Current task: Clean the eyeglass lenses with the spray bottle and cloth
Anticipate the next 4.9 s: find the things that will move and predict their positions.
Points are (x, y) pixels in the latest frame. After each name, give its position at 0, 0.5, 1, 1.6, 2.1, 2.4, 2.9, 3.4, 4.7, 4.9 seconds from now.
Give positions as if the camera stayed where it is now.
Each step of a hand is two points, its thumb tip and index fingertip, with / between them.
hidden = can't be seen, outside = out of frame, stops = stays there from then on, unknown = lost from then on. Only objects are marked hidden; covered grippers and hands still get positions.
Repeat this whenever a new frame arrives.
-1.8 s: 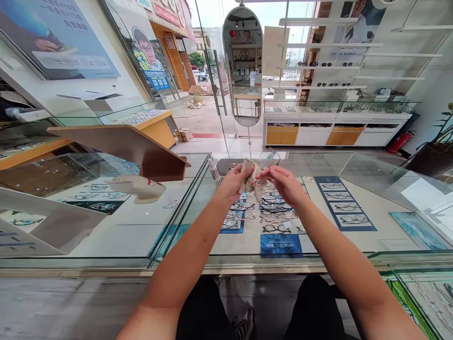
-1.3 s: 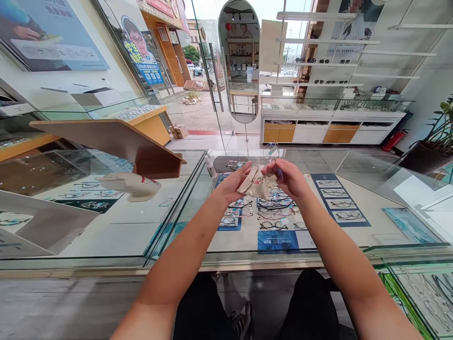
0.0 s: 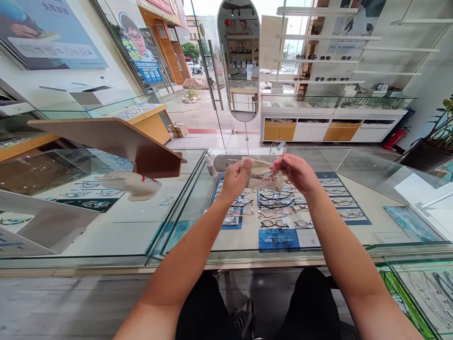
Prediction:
thin rose-gold eyeglasses: (277, 157) (279, 154) (277, 156) (271, 158) (270, 161) (267, 159) (268, 159) (265, 160) (267, 163) (266, 164)
left hand: (253, 158)/(249, 174) (255, 157)/(249, 169) (261, 163)/(253, 172) (270, 172)/(264, 172) (272, 177)/(273, 175) (272, 176)/(270, 176) (271, 174)/(270, 173) (270, 170)/(267, 174) (272, 177)/(271, 173) (270, 173)/(268, 172)
right hand: (282, 157)/(276, 164) (275, 157)/(267, 163) (270, 159)/(264, 165) (271, 161)/(265, 165) (271, 162)/(264, 166) (268, 163)/(259, 166) (268, 163)/(262, 167) (266, 165)/(256, 168) (269, 163)/(267, 167) (267, 164)/(263, 167)

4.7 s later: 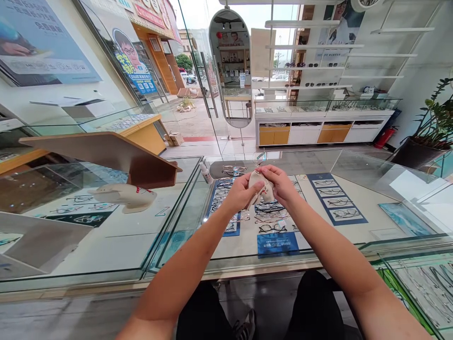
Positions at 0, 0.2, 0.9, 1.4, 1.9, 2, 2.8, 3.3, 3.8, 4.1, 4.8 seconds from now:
beige cleaning cloth: (260, 187) (256, 186) (249, 178) (246, 177) (247, 176) (245, 178) (247, 176) (246, 177) (242, 182) (246, 176) (247, 178)
thin rose-gold eyeglasses: (260, 168) (259, 169) (258, 175) (254, 175) (254, 176) (253, 176) stops
left hand: (265, 181)/(265, 178) (263, 177)/(262, 177) (244, 164)/(252, 174) (247, 167)/(250, 173) (259, 178)/(252, 172) (258, 176)/(251, 174) (256, 178)/(251, 171) (250, 172)/(251, 172) (247, 166)/(245, 173) (252, 174)/(251, 170) (252, 176)/(251, 172)
right hand: (261, 168)/(260, 172) (259, 170)/(257, 172) (262, 170)/(262, 174) (256, 178)/(257, 181) (254, 180)/(257, 184) (252, 182)/(255, 186) (254, 180)/(258, 185) (256, 178)/(261, 184) (249, 183)/(254, 189) (256, 178)/(259, 184) (257, 179)/(261, 184)

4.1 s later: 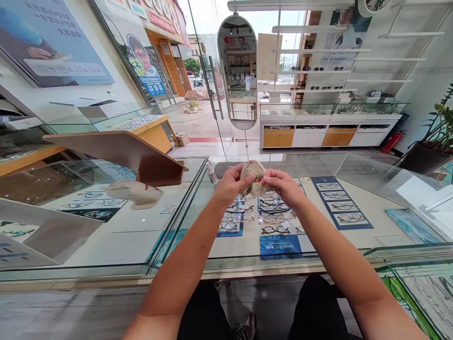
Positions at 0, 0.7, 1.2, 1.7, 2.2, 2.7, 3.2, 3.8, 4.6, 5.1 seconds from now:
beige cleaning cloth: (252, 177) (253, 178) (249, 182) (255, 174) (253, 171) (257, 175) (261, 178) (246, 153) (237, 145) (215, 134)
thin rose-gold eyeglasses: (258, 173) (257, 174) (255, 177) (264, 166) (276, 158) (264, 167) (281, 159) (272, 146) (283, 140) (271, 109)
left hand: (258, 175)/(257, 171) (258, 176)/(257, 172) (249, 164)/(249, 175) (241, 160)/(245, 162) (235, 159)/(241, 159) (252, 163)/(257, 166) (255, 166)/(258, 170) (280, 160)/(261, 130) (277, 155)/(269, 117) (260, 141)/(236, 86)
right hand: (262, 178)/(265, 184) (263, 179)/(267, 185) (256, 184)/(259, 189) (270, 168)/(270, 173) (280, 162)/(281, 165) (264, 179)/(263, 181) (276, 165)/(277, 171) (285, 151)/(289, 162) (287, 139)/(294, 154) (296, 121)/(304, 110)

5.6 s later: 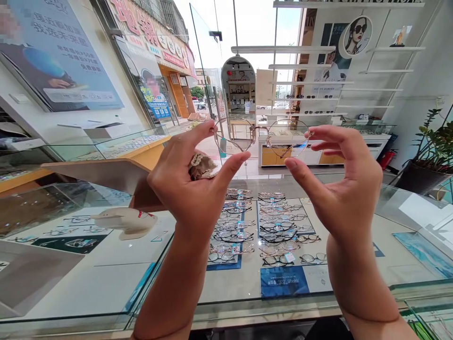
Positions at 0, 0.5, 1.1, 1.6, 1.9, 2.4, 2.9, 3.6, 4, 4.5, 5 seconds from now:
beige cleaning cloth: (202, 167) (204, 166) (206, 165) (211, 166) (213, 165) (214, 165) (216, 164) (218, 160) (219, 161) (221, 164) (219, 160)
left hand: (244, 155)/(214, 121) (245, 154)/(216, 122) (245, 150)/(219, 124) (249, 153)/(226, 129) (250, 152)/(229, 129) (254, 154)/(232, 130) (254, 154)/(232, 132) (253, 149)/(234, 136) (252, 151)/(233, 139) (254, 155)/(229, 139) (255, 151)/(232, 138)
right hand: (291, 160)/(303, 131) (291, 157)/(304, 130) (287, 157)/(296, 133) (288, 157)/(294, 135) (287, 156)/(291, 135) (288, 157)/(292, 135) (288, 156)/(294, 136) (290, 152)/(300, 130) (288, 153)/(301, 134) (285, 154)/(289, 139) (289, 153)/(299, 132)

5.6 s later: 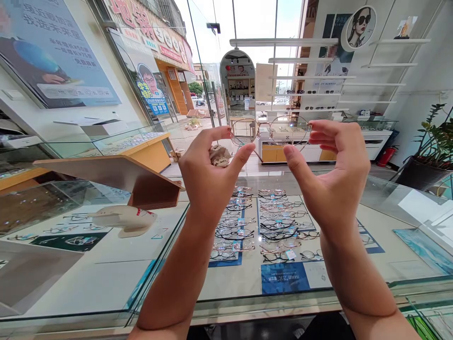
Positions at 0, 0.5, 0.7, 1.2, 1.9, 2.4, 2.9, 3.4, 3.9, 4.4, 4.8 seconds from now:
beige cleaning cloth: (219, 155) (222, 158) (218, 156) (220, 154) (217, 159) (219, 160) (221, 160) (216, 162) (235, 182) (238, 196) (236, 196)
thin rose-gold eyeglasses: (269, 130) (264, 134) (264, 132) (267, 131) (260, 132) (260, 134) (262, 135) (259, 140) (259, 135) (263, 144) (266, 137)
left hand: (253, 144)/(237, 131) (258, 151)/(231, 139) (255, 147)/(230, 134) (254, 144)/(234, 129) (252, 148)/(217, 123) (253, 150)/(221, 127) (252, 150)/(225, 127) (257, 146)/(220, 126) (243, 134)/(223, 130) (263, 145)/(259, 161) (252, 144)/(252, 157)
right hand: (291, 148)/(304, 125) (288, 149)/(295, 133) (288, 148)/(296, 128) (285, 149)/(299, 124) (316, 134)/(302, 126) (313, 130)/(303, 124) (312, 131)/(303, 125) (304, 136)/(293, 126) (301, 137)/(286, 127) (263, 162)/(258, 160) (265, 167)/(261, 163)

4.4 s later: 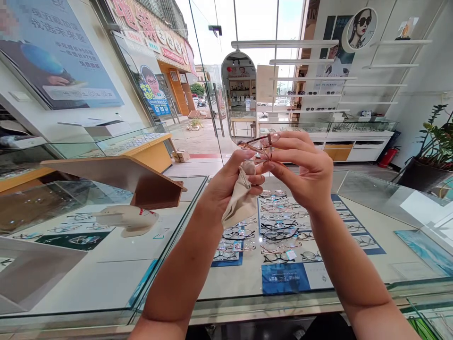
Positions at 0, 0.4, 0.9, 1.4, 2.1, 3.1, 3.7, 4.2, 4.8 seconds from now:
beige cleaning cloth: (239, 196) (237, 197) hidden hidden hidden (203, 223) (212, 208) (233, 219) (232, 221)
thin rose-gold eyeglasses: (264, 145) (267, 139) (229, 194) (231, 204) (232, 209) hidden hidden hidden hidden
black-framed eyeglasses: hidden hidden hidden hidden hidden (235, 204) (241, 174) (262, 179) (253, 190)
left hand: (264, 146)/(260, 162) (253, 145)/(254, 158) (215, 196)/(214, 196) (223, 205)/(223, 204) (224, 210)/(222, 207) (224, 208)/(220, 207) (222, 187)/(222, 189) (246, 193)/(242, 195) (245, 195)/(245, 194)
right hand: (264, 163)/(259, 161) (266, 168)/(262, 164) (240, 201)/(239, 203) (241, 214)/(242, 214) (238, 220)/(243, 221) (260, 196)/(259, 199) (254, 198)/(259, 200) (251, 189)/(255, 195) (251, 193)/(260, 201)

